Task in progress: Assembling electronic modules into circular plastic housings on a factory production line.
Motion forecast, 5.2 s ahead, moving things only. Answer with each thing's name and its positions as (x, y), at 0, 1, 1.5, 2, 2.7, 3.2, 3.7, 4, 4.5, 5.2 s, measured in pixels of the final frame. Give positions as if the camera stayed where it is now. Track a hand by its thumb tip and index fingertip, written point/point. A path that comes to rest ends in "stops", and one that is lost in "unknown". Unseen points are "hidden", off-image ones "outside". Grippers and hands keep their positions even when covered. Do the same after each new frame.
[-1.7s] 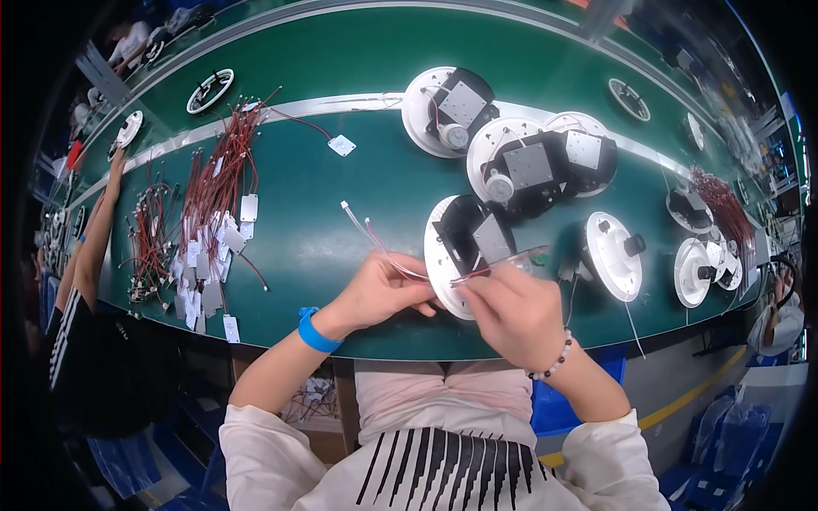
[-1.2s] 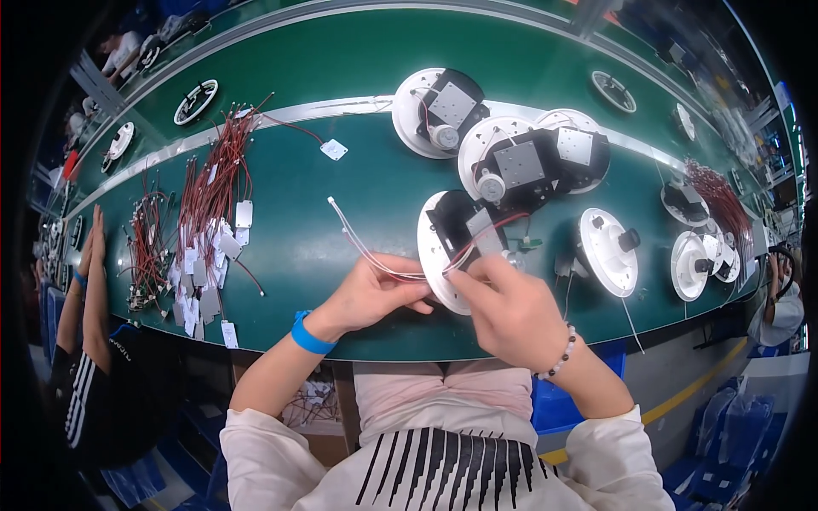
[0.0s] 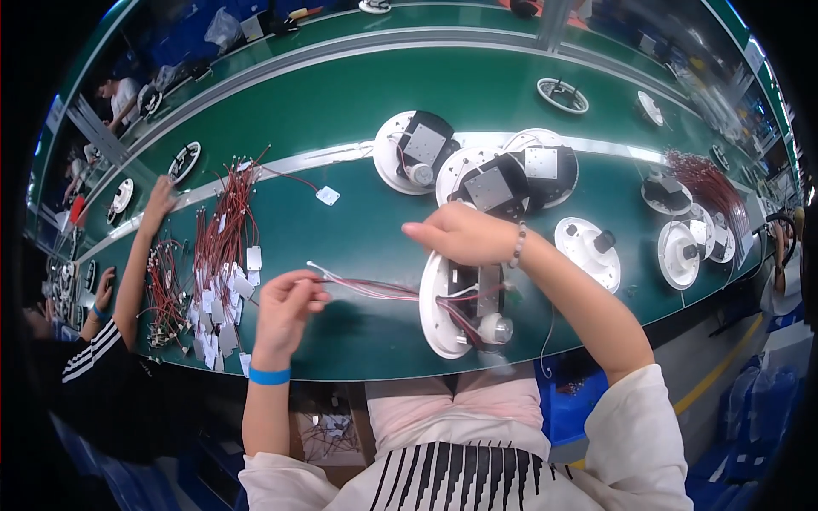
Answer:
round white housing with black module: (460, 304) (388, 346) (210, 199) (160, 231) (123, 253) stops
red wire with white plate: hidden hidden hidden hidden (233, 265) (179, 253) (198, 249) (189, 223) (393, 290) (445, 239)
left hand: (302, 278)/(311, 274) (398, 312)/(403, 295) (200, 198)/(197, 205) (165, 235)/(165, 236) (238, 232)/(232, 237) (164, 212)/(168, 221) (189, 217)/(193, 214) (143, 190)/(154, 185) (370, 265)/(378, 267) (313, 196)/(291, 191)
right hand: (409, 231)/(453, 249) (395, 230)/(423, 263) (399, 281)/(397, 255) (375, 305)/(373, 284) (388, 305)/(381, 287) (388, 307)/(382, 289) (389, 297)/(385, 287) (393, 297)/(389, 289) (395, 296)/(390, 304) (422, 235)/(405, 252)

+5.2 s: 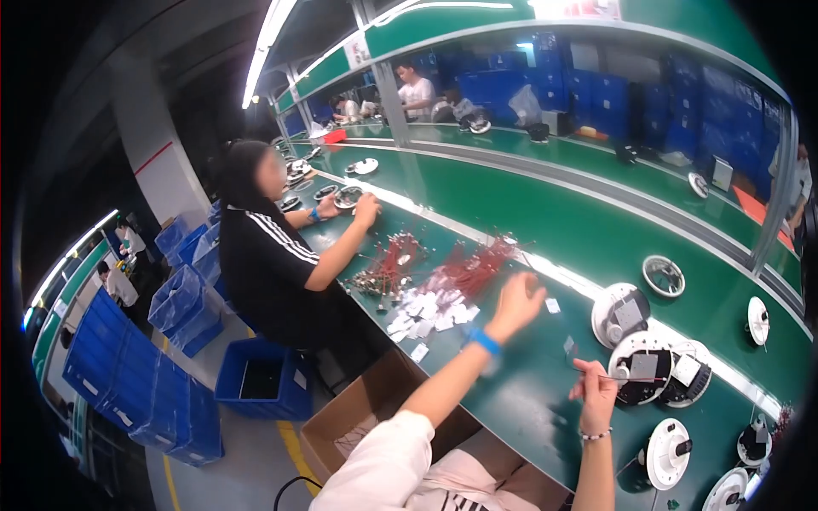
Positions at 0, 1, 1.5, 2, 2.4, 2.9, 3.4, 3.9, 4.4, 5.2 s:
round white housing with black module: (758, 321) (758, 321) (758, 321) (758, 321) (758, 321) (758, 321) (721, 290) (713, 268) (713, 387) (600, 440)
red wire with white plate: (598, 376) (582, 395) (581, 402) (577, 374) (592, 377) (648, 406) (643, 414) (638, 422) (633, 429) (646, 435)
red wire with small green board: hidden hidden (393, 261) (375, 212) (567, 371) (645, 409) (640, 416) (636, 423) (631, 430) (645, 436)
red wire with white plate: (536, 277) (525, 304) stops
left hand: (542, 295)/(531, 281) (464, 277)/(462, 270) (426, 260)/(416, 250) (387, 212)/(386, 212) (540, 387)/(547, 381) (554, 435)/(566, 430) (695, 299)/(701, 298) (693, 260)/(694, 256) (642, 341)/(646, 323) (575, 414)/(597, 416)
right hand: (589, 364)/(572, 367) (619, 356)/(601, 382) (614, 365)/(596, 393) (591, 362)/(570, 386) (602, 358)/(576, 348) (659, 413)/(622, 406) (605, 452)/(589, 459) (601, 444)/(585, 453) (625, 442)/(648, 423) (639, 436)/(622, 432)

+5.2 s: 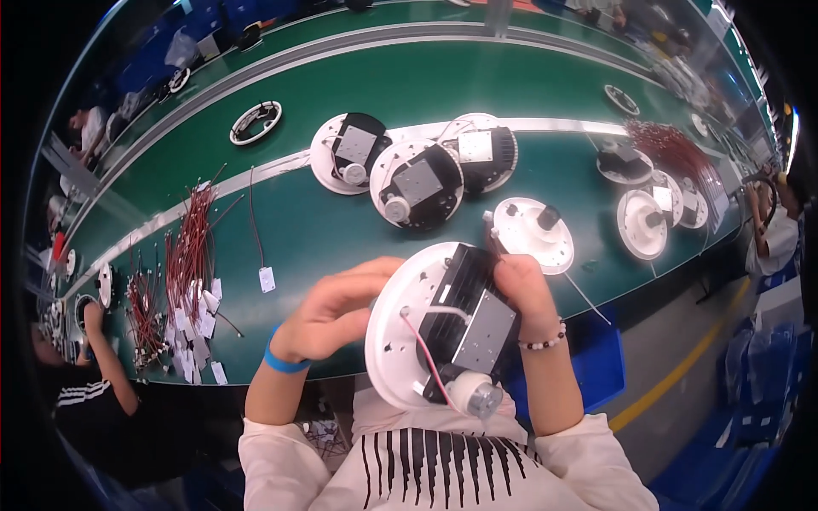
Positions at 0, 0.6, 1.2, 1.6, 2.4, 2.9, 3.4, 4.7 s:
round white housing with black module: (441, 327) (442, 307) (433, 310) (419, 299) (419, 296) (420, 294) (419, 317) (414, 315)
red wire with white plate: (501, 255) (497, 253) (483, 263) (518, 262) (490, 292) (457, 291) (452, 280) (446, 297)
red wire with small green board: (501, 258) (497, 256) (483, 265) (511, 281) (488, 294) (457, 293) (452, 282) (446, 297)
left hand: (377, 322)/(410, 295) (359, 267)/(353, 261) (396, 267)/(414, 265) (389, 277)/(392, 290) (390, 274)/(393, 288) (389, 265)/(402, 270) (393, 273)/(406, 282) (394, 287)/(407, 287)
right hand: (492, 265)/(466, 274) (490, 264)/(476, 276) (479, 268)/(466, 276) (524, 256)/(502, 254) (471, 286)/(478, 282) (445, 290)/(449, 284) (429, 269)/(439, 268) (425, 282)/(422, 278)

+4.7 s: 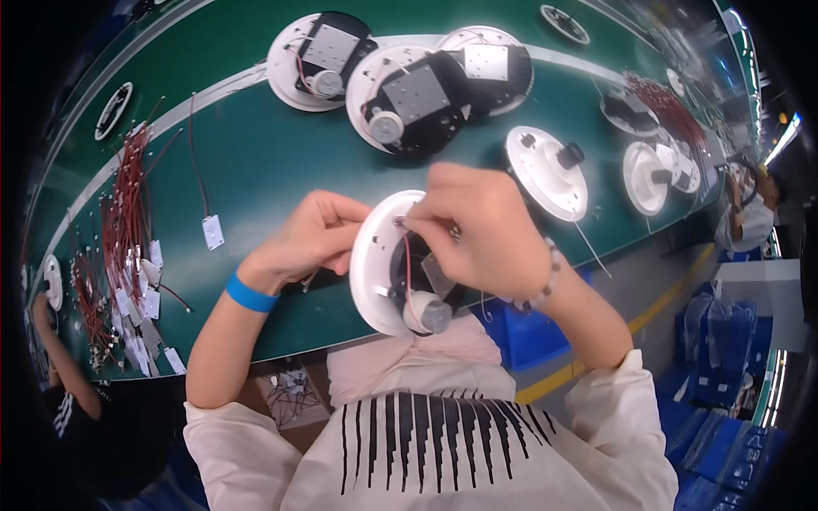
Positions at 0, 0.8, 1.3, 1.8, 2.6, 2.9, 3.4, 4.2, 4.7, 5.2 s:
round white housing with black module: (406, 264) (406, 240) (411, 231) (416, 256) (436, 284) (398, 324) (48, 250) (54, 291) stops
round white housing with black module: (547, 172) (547, 172) (547, 172) (547, 172) (547, 172) (547, 172) (547, 172) (540, 205) (431, 252) (427, 255)
red wire with white plate: (454, 243) (443, 233) (450, 228) (493, 271) (405, 252) hidden hidden hidden hidden hidden
red wire with small green board: (454, 243) (437, 229) (443, 222) (399, 215) (412, 240) hidden hidden hidden hidden hidden
left hand: (377, 228)/(393, 226) (377, 217)/(394, 207) (384, 219)/(403, 197) (366, 203)/(381, 214) (367, 216)/(373, 173) (377, 289)/(365, 295) (67, 245)/(63, 263) (225, 233)/(218, 158) (406, 248)/(401, 262) (394, 251)/(395, 266)
right hand: (425, 223)/(422, 218) (413, 207)/(403, 203) (426, 205)/(406, 191) (388, 200)/(384, 191) (401, 218)/(401, 215) (408, 242)/(399, 221) (522, 266)/(520, 236) (570, 193)/(564, 166) (465, 157)/(457, 142) (446, 217)/(437, 210)

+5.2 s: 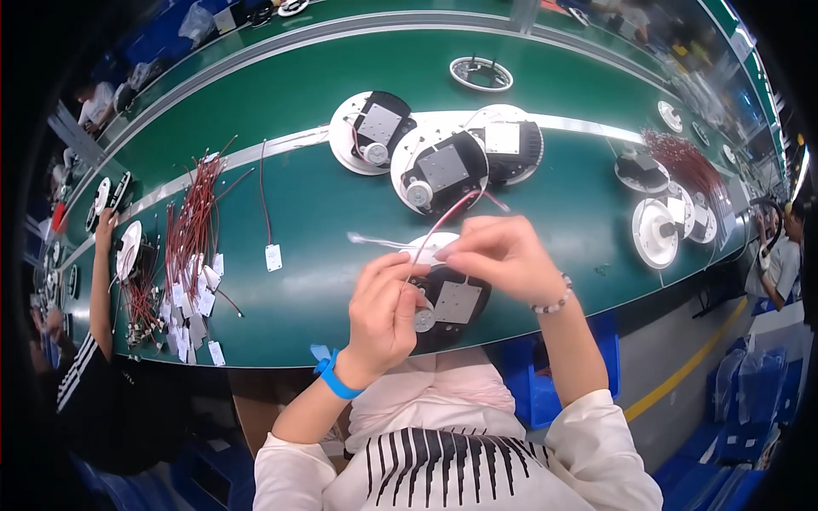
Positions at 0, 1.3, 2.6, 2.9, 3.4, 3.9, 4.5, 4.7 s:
round white housing with black module: (441, 294) (439, 321) (445, 311) (444, 313) (449, 315) (458, 315) (450, 298) (439, 291)
left hand: (413, 286)/(415, 299) (390, 262)/(402, 241) (430, 275)/(434, 265) (431, 277)/(435, 266) (433, 267)/(443, 263) (457, 271)/(454, 268) (356, 188)/(359, 194) (306, 189)/(310, 190)
right hand: (455, 262)/(450, 257) (441, 282)/(428, 272) (517, 287)/(517, 288) (498, 289)/(499, 290) (484, 281)/(492, 283) (480, 265)/(479, 239) (497, 221)/(467, 254) (454, 235)/(452, 252)

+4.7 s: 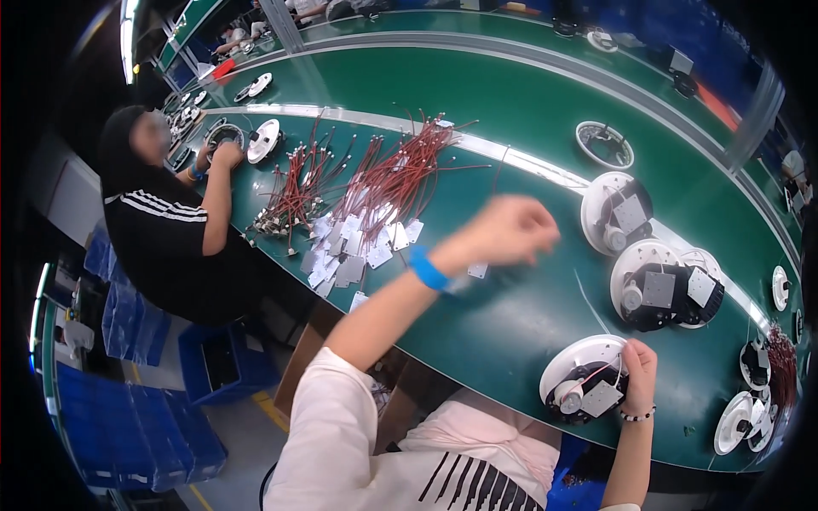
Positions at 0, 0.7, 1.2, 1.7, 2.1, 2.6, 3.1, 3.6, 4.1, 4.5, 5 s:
red wire with white plate: hidden (313, 160) (362, 118) (558, 404) (678, 419) (701, 421) (683, 385) (617, 401) (602, 418) (606, 428) (617, 448)
red wire with small green board: hidden hidden hidden hidden (299, 188) (257, 88) (675, 366) (615, 403) (600, 420) (605, 430) (617, 449)
left hand: (554, 233)/(550, 232) (292, 139)/(292, 140) (324, 105)/(319, 102) (531, 403)/(566, 375) (305, 199)/(308, 194) (252, 91)/(269, 86) (570, 463)/(589, 467) (632, 416)/(644, 393) (621, 385)/(608, 369) (629, 406)/(615, 395) (634, 451)/(644, 438)
right hand: (627, 343)/(616, 355) (628, 339)/(619, 347) (629, 340)/(623, 338) (580, 432)/(562, 411) (680, 455)/(647, 475) (696, 449)/(663, 472) (675, 396)/(643, 390) (612, 434)/(590, 429) (604, 449)/(585, 442) (611, 449)/(599, 439) (602, 457)/(615, 444)

